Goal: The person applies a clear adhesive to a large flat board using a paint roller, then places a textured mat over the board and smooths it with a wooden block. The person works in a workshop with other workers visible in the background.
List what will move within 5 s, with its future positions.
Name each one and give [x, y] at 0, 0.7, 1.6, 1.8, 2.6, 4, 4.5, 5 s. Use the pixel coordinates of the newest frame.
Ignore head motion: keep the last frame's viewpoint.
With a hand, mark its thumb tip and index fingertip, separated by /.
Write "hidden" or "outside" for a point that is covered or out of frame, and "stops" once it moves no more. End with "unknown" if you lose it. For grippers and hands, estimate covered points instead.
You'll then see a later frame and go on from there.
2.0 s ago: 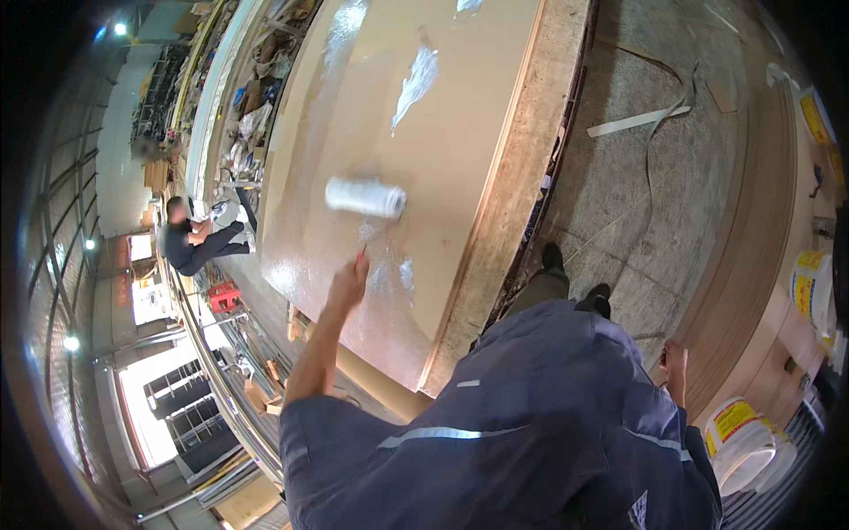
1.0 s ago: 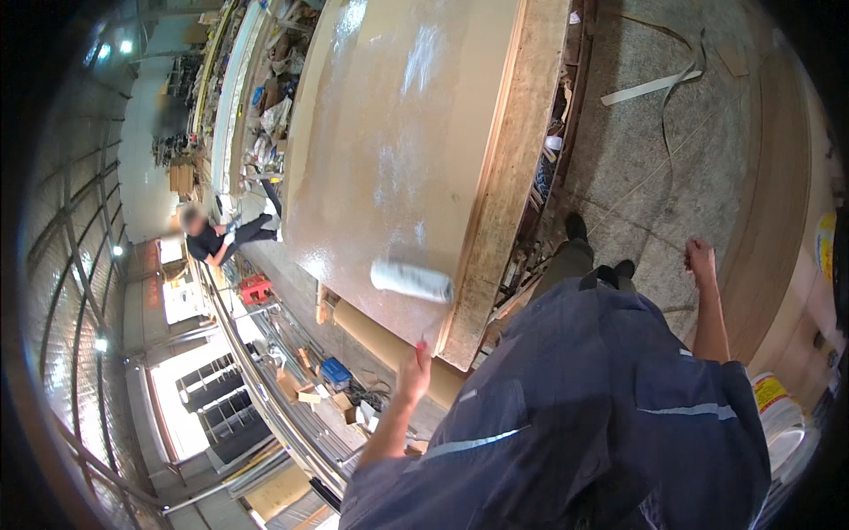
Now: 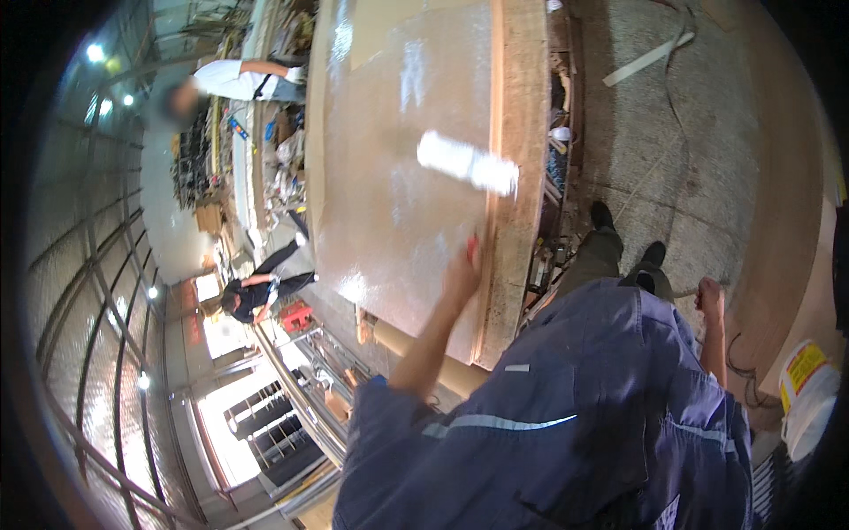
white paint roller with red handle: [467, 163] [380, 233] [394, 122] [414, 200] outside outside [426, 25] [384, 26]
left hand: [478, 248]/[470, 252] [399, 276]/[405, 300] [415, 179]/[416, 191] [440, 263]/[440, 273] outside/[385, 8] outside [436, 65]/[429, 81] [397, 49]/[393, 76]
right hand: [703, 280]/[701, 290] [700, 236]/[700, 247] [714, 203]/[710, 199] [708, 151]/[704, 146] [742, 135]/[740, 140] [726, 112]/[725, 114] [709, 76]/[706, 78] [715, 81]/[712, 84]

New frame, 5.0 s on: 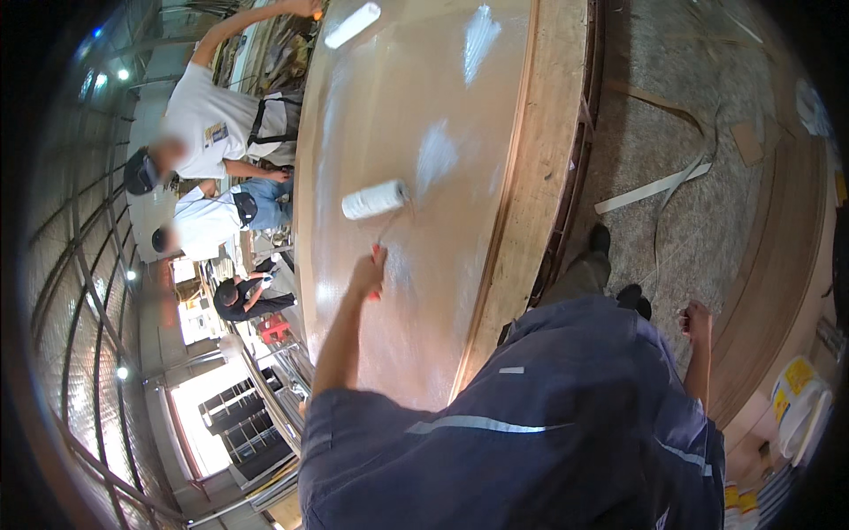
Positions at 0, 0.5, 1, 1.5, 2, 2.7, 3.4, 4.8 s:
white paint roller with red handle: [374, 200] [384, 160] [464, 192] [454, 195] [423, 208] outside [407, 175] [455, 102]
left hand: [387, 246]/[383, 272] [405, 212]/[403, 239] [469, 270]/[461, 268] [451, 276]/[444, 272] [435, 267]/[426, 291] [430, 13]/[420, 41] [422, 221]/[425, 254] [475, 153]/[464, 169]
right hand: [691, 307]/[686, 309] [691, 312]/[687, 315] [696, 296]/[692, 292] [692, 329]/[688, 328] [703, 319]/[698, 325] [745, 251]/[741, 257] [759, 137]/[753, 135] [726, 89]/[723, 93]

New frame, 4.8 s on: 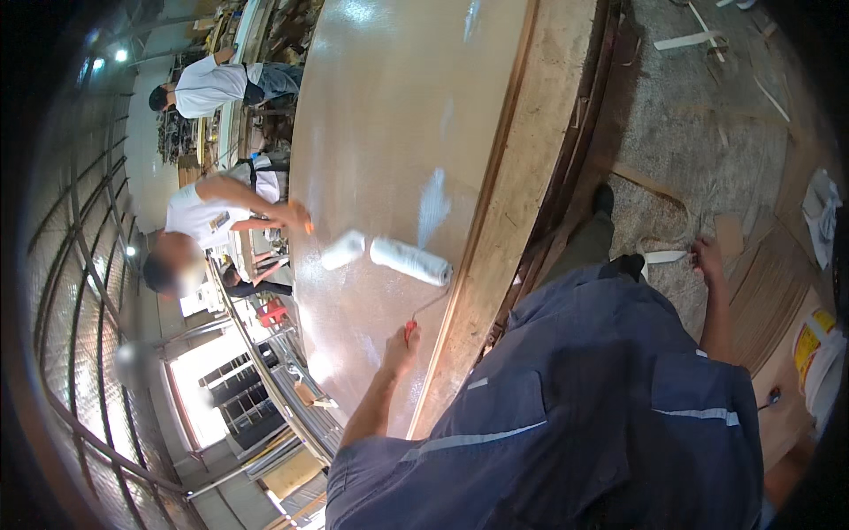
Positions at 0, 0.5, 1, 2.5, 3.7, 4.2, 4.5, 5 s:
white paint roller with red handle: [410, 261] [489, 8] [465, 108] [397, 212] outside [428, 209] [446, 73] outside
left hand: [417, 325]/[412, 325] [486, 71]/[468, 101] [465, 190]/[451, 199] [414, 279]/[412, 294] [466, 52]/[452, 70] [436, 279]/[428, 285] [454, 138]/[442, 154] outside
right hand: [697, 243]/[693, 244] [698, 309]/[692, 316] [688, 295]/[684, 297] [695, 261]/[690, 259] [709, 278]/[707, 277] [731, 168]/[729, 172] [744, 210]/[742, 214] [755, 165]/[751, 167]

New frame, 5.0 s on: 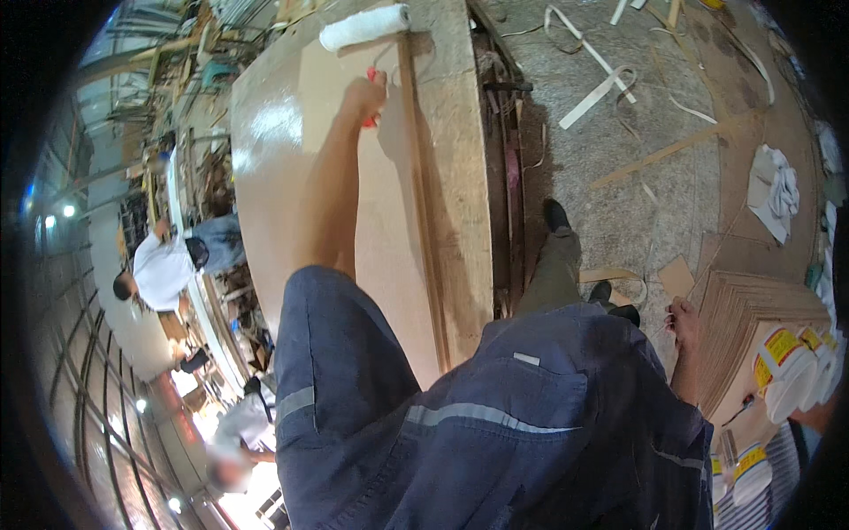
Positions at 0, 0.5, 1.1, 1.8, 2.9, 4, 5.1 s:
white paint roller with red handle: [363, 28] [360, 147] [362, 323] [300, 46] [274, 147] [371, 158] [329, 262]
left hand: [384, 73]/[376, 105] [387, 225]/[381, 239] [406, 365]/[412, 379] [323, 81]/[320, 112] [290, 189]/[289, 215] [401, 239]/[394, 249] [359, 320]/[361, 332]
right hand: [675, 303]/[670, 306] [671, 275]/[670, 280] [666, 197]/[665, 203] [666, 204]/[660, 201] [674, 205]/[674, 212] [676, 209]/[674, 216] [653, 157]/[651, 162]

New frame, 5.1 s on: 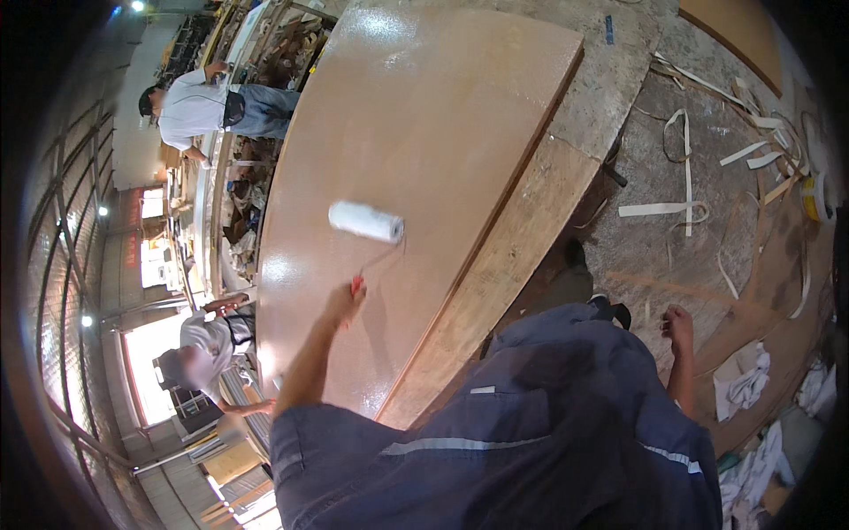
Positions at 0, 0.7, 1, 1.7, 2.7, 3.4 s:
white paint roller with red handle: [366, 221] [512, 50] [517, 73] [402, 24] [368, 27] [377, 44]
left hand: [366, 288]/[360, 296] [572, 112]/[566, 133] [598, 114]/[600, 141] [556, 231]/[562, 243] [534, 239]/[539, 246] [526, 237]/[534, 247]
right hand: [668, 310]/[665, 312] [591, 133]/[594, 122] [610, 111]/[607, 98] [460, 2]/[469, 10] [410, 1]/[435, 3] [434, 24]/[443, 26]

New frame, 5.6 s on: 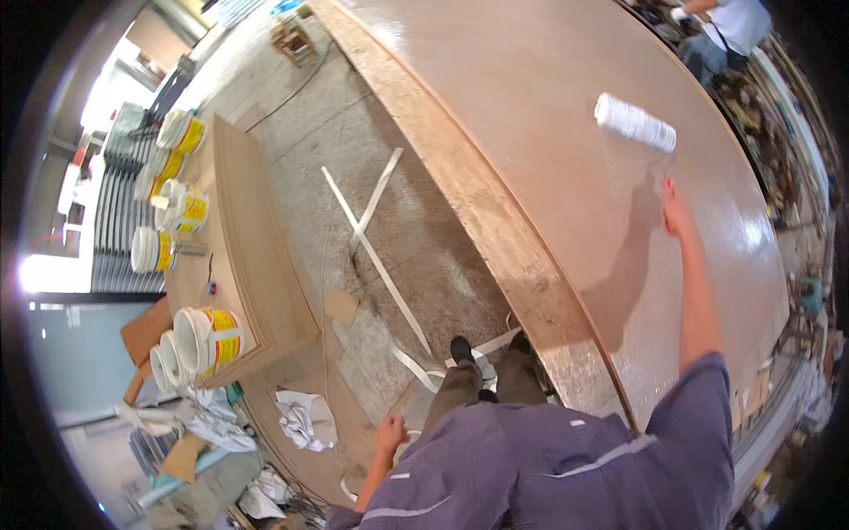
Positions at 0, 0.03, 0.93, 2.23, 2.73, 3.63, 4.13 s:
white paint roller with red handle: [635, 123] [633, 108] [599, 217] [489, 112] outside [451, 57] outside
left hand: [400, 417]/[404, 423] [400, 425]/[403, 431] [380, 324]/[384, 331] [324, 199]/[328, 208] [307, 204]/[307, 219] [186, 19]/[199, 6] outside
right hand: [665, 184]/[661, 192] [658, 164]/[654, 173] [647, 282]/[642, 292] [530, 119]/[532, 132] outside/[386, 3] [461, 63]/[467, 75] outside

